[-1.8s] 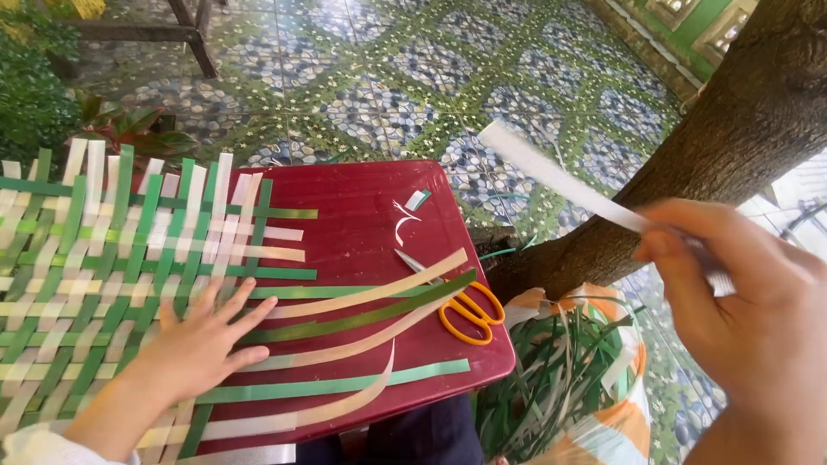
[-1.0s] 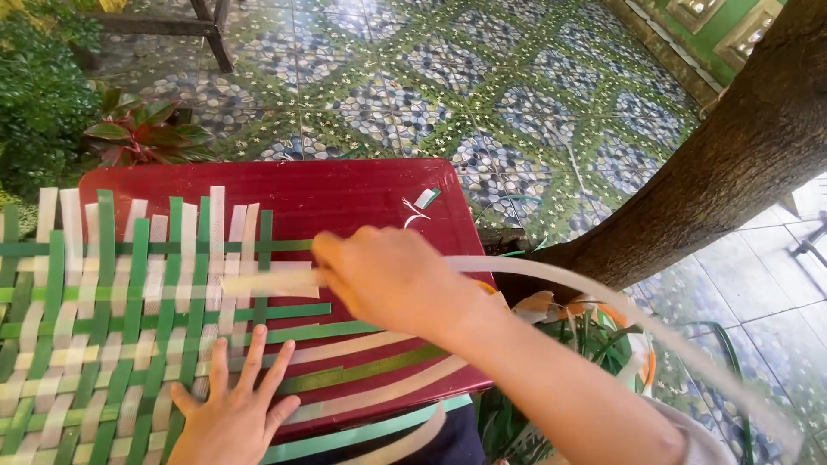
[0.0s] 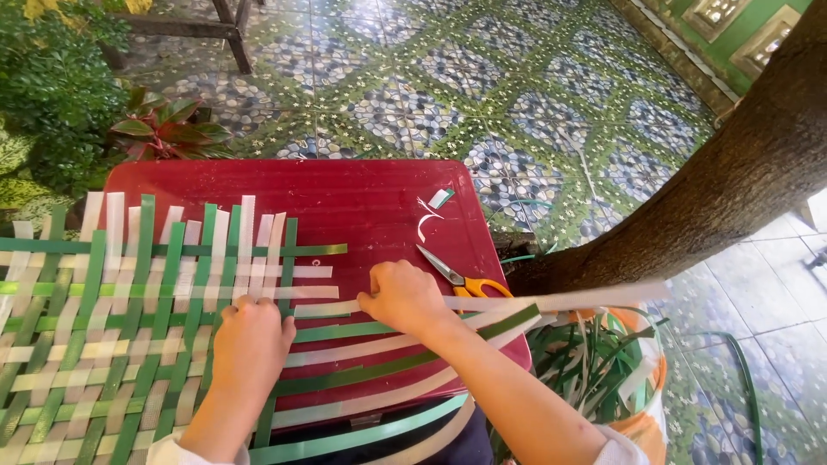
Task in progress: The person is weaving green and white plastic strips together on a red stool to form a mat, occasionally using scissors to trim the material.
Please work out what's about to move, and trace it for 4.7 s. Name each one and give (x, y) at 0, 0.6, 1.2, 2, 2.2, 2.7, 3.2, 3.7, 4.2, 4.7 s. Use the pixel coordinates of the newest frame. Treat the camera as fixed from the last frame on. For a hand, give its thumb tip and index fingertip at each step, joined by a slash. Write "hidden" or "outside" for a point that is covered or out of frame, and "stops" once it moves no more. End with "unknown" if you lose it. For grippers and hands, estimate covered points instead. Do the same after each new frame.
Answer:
long white plastic strip: (472, 305) (446, 307) (431, 314) (425, 321) (418, 325) (425, 317) (426, 318) (433, 334) (426, 322) (427, 331)
green and white woven mat: (149, 329) (149, 329) (149, 329) (149, 329) (149, 329) (137, 337) stops
left hand: (289, 321)/(265, 323) (287, 330)/(268, 313) (257, 333)/(235, 309) (263, 326)/(245, 324) (259, 330)/(238, 315) (229, 326)/(206, 331) (241, 330)/(208, 325) (226, 333)/(209, 328) (241, 335)/(213, 315) (234, 336)/(209, 320)
right hand: (361, 295)/(377, 300) (339, 305)/(358, 308) (328, 309)/(351, 318) (327, 309)/(344, 322) (316, 314)/(337, 326) (325, 316)/(341, 327) (317, 313)/(347, 323) (328, 326)/(329, 335) (326, 326)/(328, 330) (327, 331)/(330, 337)

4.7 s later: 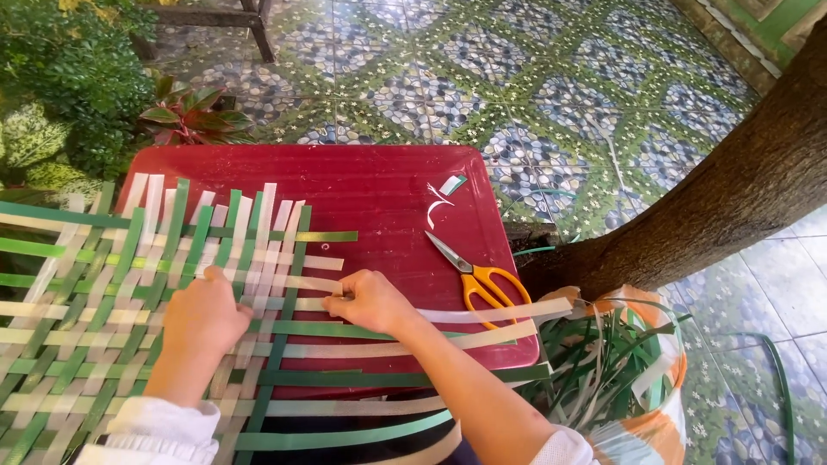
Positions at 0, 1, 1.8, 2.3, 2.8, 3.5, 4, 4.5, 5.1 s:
long white plastic strip: (429, 315) (434, 340) (316, 319) (421, 345) (417, 353) stops
left hand: (243, 313)/(221, 297) (253, 317)/(235, 298) (240, 317)/(224, 303) (257, 311)/(226, 327) (241, 309)/(217, 322) (235, 311)/(225, 323) (243, 302)/(222, 303) (237, 299)/(217, 291) (205, 311)/(208, 289)
right hand: (330, 311)/(333, 317) (325, 317)/(332, 334) (330, 329)/(340, 333) (322, 313)/(349, 337) (327, 319)/(352, 339) (323, 324)/(343, 340) stops

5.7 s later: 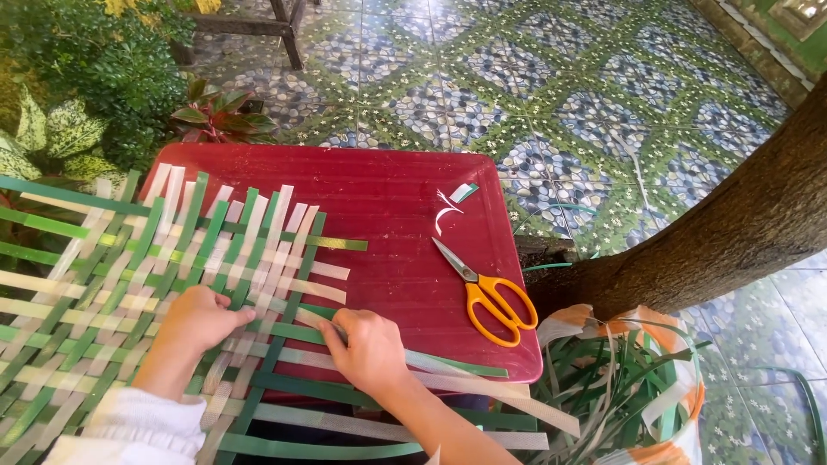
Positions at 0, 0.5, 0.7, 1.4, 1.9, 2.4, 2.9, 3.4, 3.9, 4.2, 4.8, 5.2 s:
long white plastic strip: (415, 360) (415, 355) (410, 355) (412, 362) (417, 362) (408, 362) (479, 379) (401, 346) (407, 341) (389, 320) (404, 336) (419, 348)
green and white woven mat: (149, 307) (144, 307) (150, 303) (163, 302) (165, 302) (163, 303) stops
left hand: (255, 311)/(229, 307) (251, 304)/(228, 321) (226, 310)/(233, 315) (257, 314)/(226, 301) (258, 309)/(231, 281) (255, 310)/(232, 276) (243, 313)/(233, 291) (258, 300)/(231, 292) (243, 303)/(233, 290) (241, 304)/(233, 290) (242, 302)/(229, 293) (243, 310)/(229, 295)
right hand: (320, 322)/(341, 342) (318, 323)/(338, 335) (312, 337)/(335, 333) (316, 338)/(325, 328) (315, 335)/(325, 330) (312, 332)/(323, 327) (305, 329)/(279, 291) (279, 333)/(262, 302) (280, 324)/(259, 303) (285, 321)/(294, 331) (274, 323)/(263, 317) (282, 322)/(291, 301)

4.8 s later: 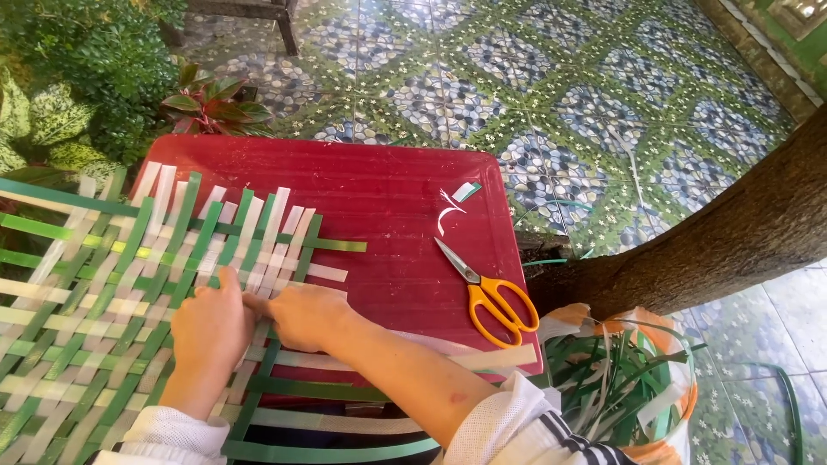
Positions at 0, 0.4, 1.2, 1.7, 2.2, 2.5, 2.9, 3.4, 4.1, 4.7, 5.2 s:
long white plastic strip: (407, 338) (422, 350) (396, 345) (395, 345) (365, 349) (351, 351) (355, 347) (340, 330) (333, 329) (347, 337) (343, 348)
green and white woven mat: (149, 306) (153, 301) (156, 300) (153, 302) (147, 300) (161, 279) (166, 269) (164, 248) (156, 245) (151, 257) (148, 251)
left hand: (241, 302)/(228, 292) (241, 310)/(227, 293) (249, 316)/(230, 298) (220, 312)/(214, 295) (259, 363)/(203, 309) (257, 348)/(226, 279) (251, 324)/(227, 256) (238, 322)/(229, 249) (232, 325)/(232, 250) (274, 464)/(298, 391) (168, 369)/(190, 351)
right hand: (275, 325)/(264, 319) (283, 325)/(292, 302) (305, 328)/(298, 315) (279, 316)/(292, 303) (438, 398)/(432, 372) (466, 345)/(459, 366) (361, 356)/(362, 353) (328, 335)/(355, 347) (329, 328)/(354, 358) (341, 228)/(342, 245) (354, 224)/(342, 238)

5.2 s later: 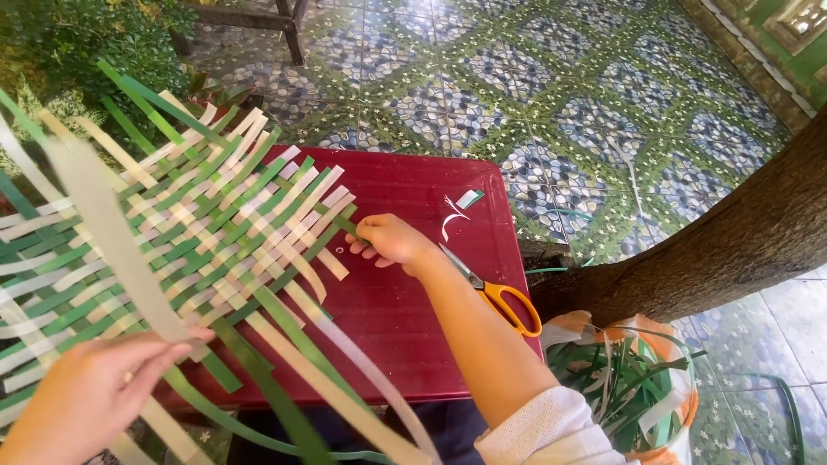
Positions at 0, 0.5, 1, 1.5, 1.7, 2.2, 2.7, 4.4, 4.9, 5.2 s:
long white plastic strip: (349, 350) (250, 359) (204, 346) (230, 354) (219, 356) (237, 357) (256, 372) (226, 409) stops
green and white woven mat: (162, 252) (146, 220) (130, 200) (119, 232) (118, 224) (157, 234) (194, 239) (266, 253) (255, 263) (255, 263)
left hand: (178, 368)/(199, 351) (51, 284)/(76, 270) (58, 294)/(79, 286) (58, 403)/(116, 372) (184, 302)/(151, 239) (241, 370)/(221, 275) (251, 399)/(239, 283) unknown
right hand: (361, 228)/(349, 242) (325, 242)/(320, 250) (317, 281)/(317, 292) (327, 314)/(320, 285) (318, 327)/(317, 270) (306, 361)/(323, 310) (324, 403)/(342, 344) (277, 406)/(281, 330) (290, 417)/(288, 318) (288, 417)/(286, 312)

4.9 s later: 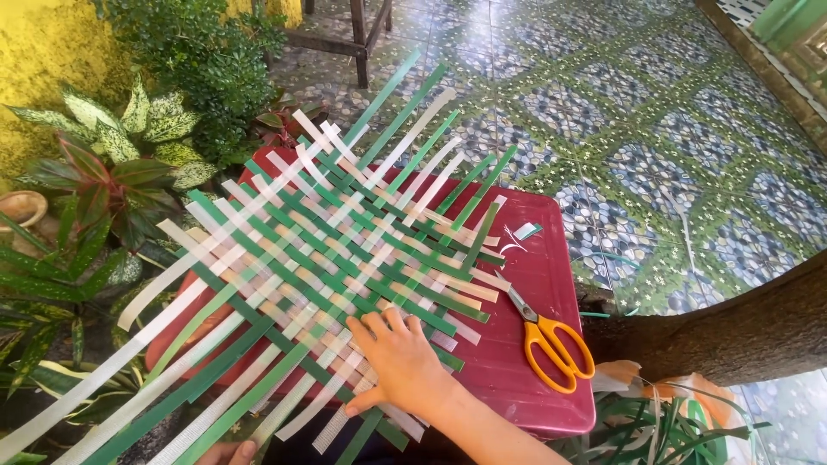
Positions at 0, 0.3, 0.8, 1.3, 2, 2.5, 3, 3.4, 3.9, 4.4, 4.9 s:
right hand: (345, 416)/(351, 321) (343, 417)/(351, 316) (344, 415)/(353, 311) (347, 417)/(358, 314) (346, 415)/(359, 312) (355, 335)/(364, 323) (356, 333)/(372, 325) (372, 329)/(378, 335) (376, 327)/(385, 332) (366, 329)/(373, 341) (366, 326)/(373, 340)

